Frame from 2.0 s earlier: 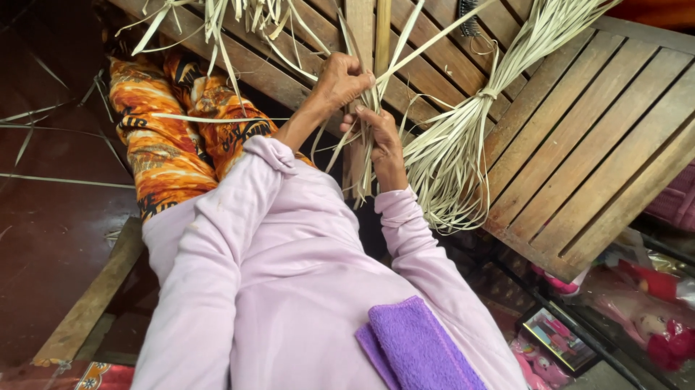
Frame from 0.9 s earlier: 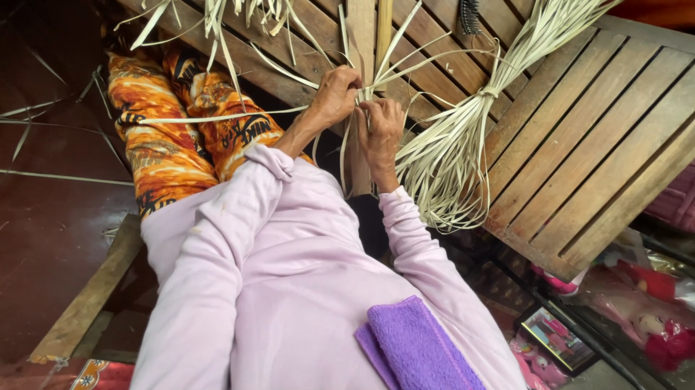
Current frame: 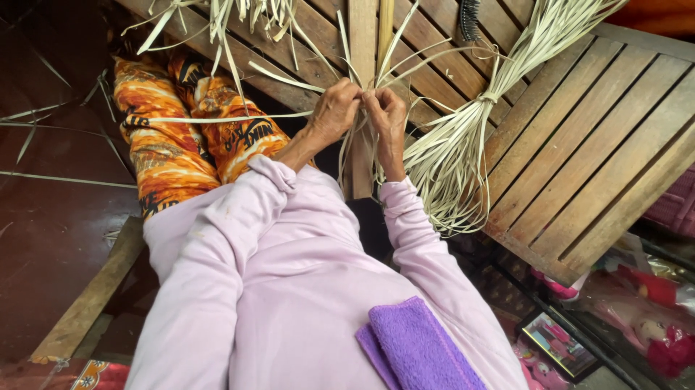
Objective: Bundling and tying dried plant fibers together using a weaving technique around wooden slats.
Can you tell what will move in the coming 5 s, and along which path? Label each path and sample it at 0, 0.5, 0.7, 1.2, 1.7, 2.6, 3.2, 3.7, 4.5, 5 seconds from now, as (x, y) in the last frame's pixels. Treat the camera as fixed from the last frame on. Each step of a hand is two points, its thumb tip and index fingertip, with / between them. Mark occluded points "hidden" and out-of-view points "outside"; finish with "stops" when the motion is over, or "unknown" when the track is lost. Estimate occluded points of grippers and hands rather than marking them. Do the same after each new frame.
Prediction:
small bunch of dried fiber strips: (363, 97) (369, 94) (368, 94) (367, 93) (370, 94) (372, 90) (366, 86) (373, 84) (341, 98) (337, 105)
left hand: (358, 100)/(361, 98) (357, 95)/(355, 96) (358, 90)/(354, 94) (347, 88)/(353, 91) (352, 87)/(356, 94) (359, 81)/(355, 77) (352, 72)/(348, 73) (372, 103)/(361, 109) (362, 69)/(358, 81) (340, 48)/(352, 75)
right hand: (365, 91)/(365, 99) (385, 89)/(377, 96) (363, 101)/(366, 100) (350, 113)/(349, 104) (370, 109)/(370, 106) (368, 101)/(380, 83) (354, 97)/(352, 101) (358, 102)/(359, 103) (329, 128)/(341, 122) (347, 121)/(342, 138)

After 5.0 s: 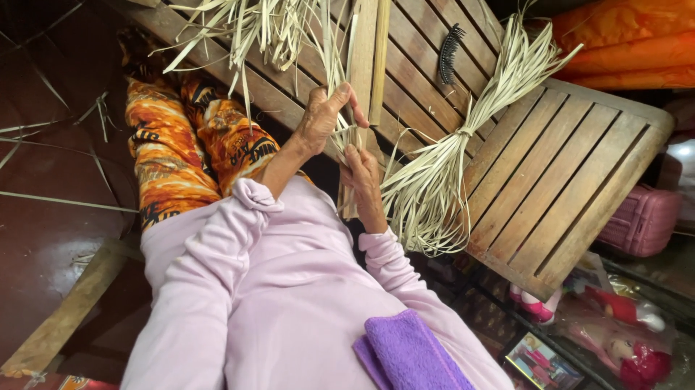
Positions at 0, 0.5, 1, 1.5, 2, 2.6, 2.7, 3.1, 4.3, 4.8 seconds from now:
small bunch of dried fiber strips: (342, 130) (352, 126) (348, 99) (346, 96) (336, 90) (326, 92) stops
single long dried fiber strip: hidden hidden hidden hidden hidden hidden hidden hidden (266, 27) (271, 62)
left hand: (349, 82)/(357, 105) (345, 82)/(351, 102) (348, 50)/(340, 62) (326, 104)/(319, 98) (331, 105)/(324, 97) (269, 54)/(265, 63) (271, 60)/(267, 66) (247, 65)/(231, 55) (262, 58)/(262, 63) (271, 111)/(273, 117)
right hand: (349, 145)/(344, 160) (347, 164)/(338, 175) (337, 143)/(331, 157) (335, 132)/(324, 142) (329, 147)/(344, 126) (337, 144)/(348, 127) (336, 145)/(346, 128) (334, 146)/(341, 129) (333, 145)/(339, 130) (287, 124)/(279, 119)

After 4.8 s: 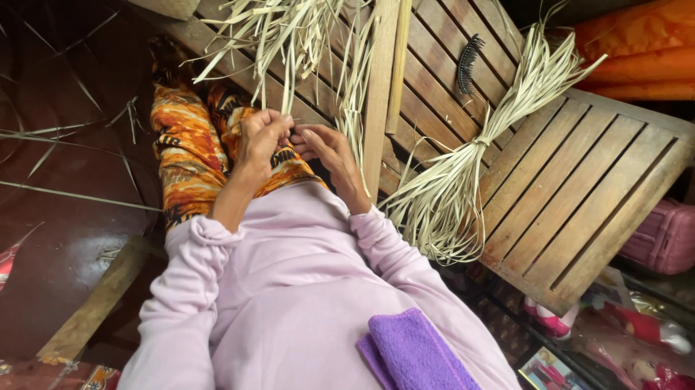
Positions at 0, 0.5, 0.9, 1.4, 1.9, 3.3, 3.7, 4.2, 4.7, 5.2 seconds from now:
single long dried fiber strip: (290, 70) (299, 105) (307, 111) (324, 113) (326, 92) (353, 110) stops
left hand: (289, 118)/(290, 124) (289, 156)/(287, 166) (271, 197)/(269, 203) (247, 199)/(246, 201) (330, 79)/(328, 69) (337, 113)/(342, 114) (337, 112)/(337, 116) (340, 112)/(341, 115) (341, 117)/(343, 118) (345, 121)/(344, 119)
right hand: (304, 131)/(296, 126) (282, 129)/(277, 131) (297, 113)/(293, 113) (324, 93)/(318, 90) (307, 123)/(303, 127) (385, 118)/(381, 119) (378, 117)/(377, 121) (367, 116)/(368, 118) stops

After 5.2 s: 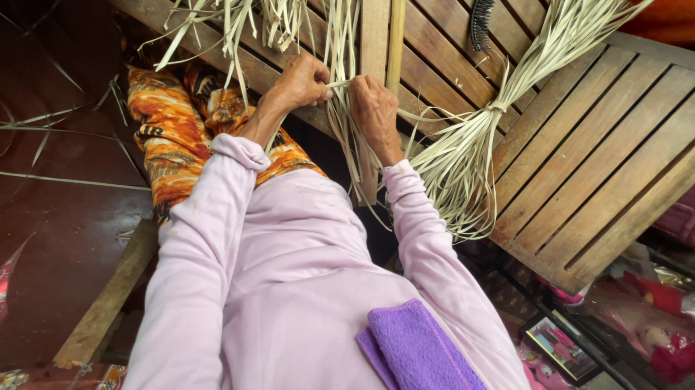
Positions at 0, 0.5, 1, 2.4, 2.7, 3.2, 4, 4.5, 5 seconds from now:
single long dried fiber strip: (339, 83) (340, 85) (344, 87) (352, 88) (353, 89) (358, 89) (351, 89) (347, 90) (345, 91)
left hand: (332, 93)/(330, 93) (325, 78)/(328, 88) (331, 79)/(328, 82) (329, 80)/(329, 83) (327, 84)/(327, 85) (332, 89)/(330, 85) stops
right hand: (353, 85)/(355, 89) (353, 89)/(355, 91) (353, 86)/(355, 72) (335, 110)/(336, 95) (337, 107)/(341, 106) (340, 96)/(338, 102) (350, 73)/(348, 75) stops

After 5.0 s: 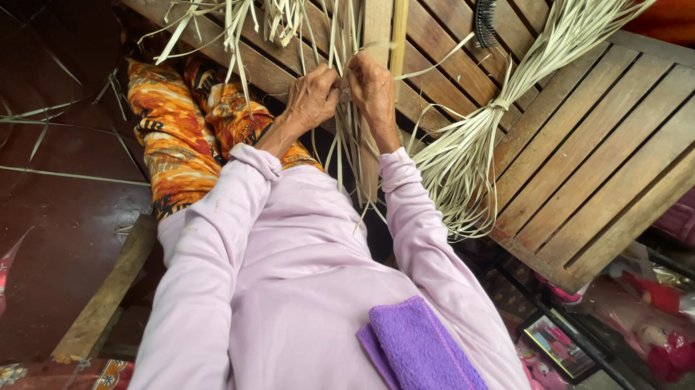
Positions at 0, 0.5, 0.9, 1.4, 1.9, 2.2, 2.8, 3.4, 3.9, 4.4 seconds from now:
left hand: (334, 89)/(333, 82) (343, 87)/(343, 87) (334, 86)/(347, 91) (337, 86)/(341, 94) (340, 87)/(339, 87) (346, 86)/(338, 89) (347, 90)/(343, 90) (346, 89)/(342, 94) (344, 91)/(340, 91) (351, 90)/(356, 93)
right hand: (351, 68)/(353, 71) (353, 84)/(358, 90) (348, 107)/(346, 100) (357, 118)/(348, 119) (344, 124)/(343, 119) (355, 112)/(353, 113) (352, 99)/(352, 108) (365, 86)/(366, 86) (356, 80)/(363, 91) (357, 107)/(355, 97)

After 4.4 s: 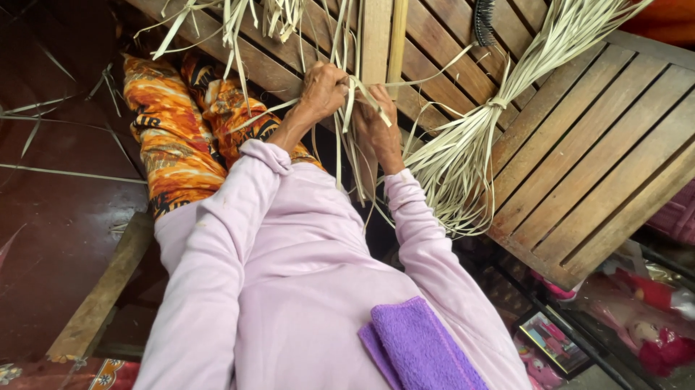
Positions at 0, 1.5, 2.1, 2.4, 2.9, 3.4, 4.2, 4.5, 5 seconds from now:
left hand: (347, 87)/(352, 89) (358, 91)/(347, 93) (348, 96)/(342, 93) (350, 96)/(344, 93) (353, 96)/(348, 94) (350, 95)/(345, 91) (351, 95)/(343, 86) (353, 91)/(344, 81) (352, 82)/(340, 72)
right hand: (353, 104)/(352, 93) (361, 89)/(362, 95) (352, 83)/(358, 86) (352, 93)/(356, 93) (356, 105)/(356, 105) (349, 103)/(353, 96) stops

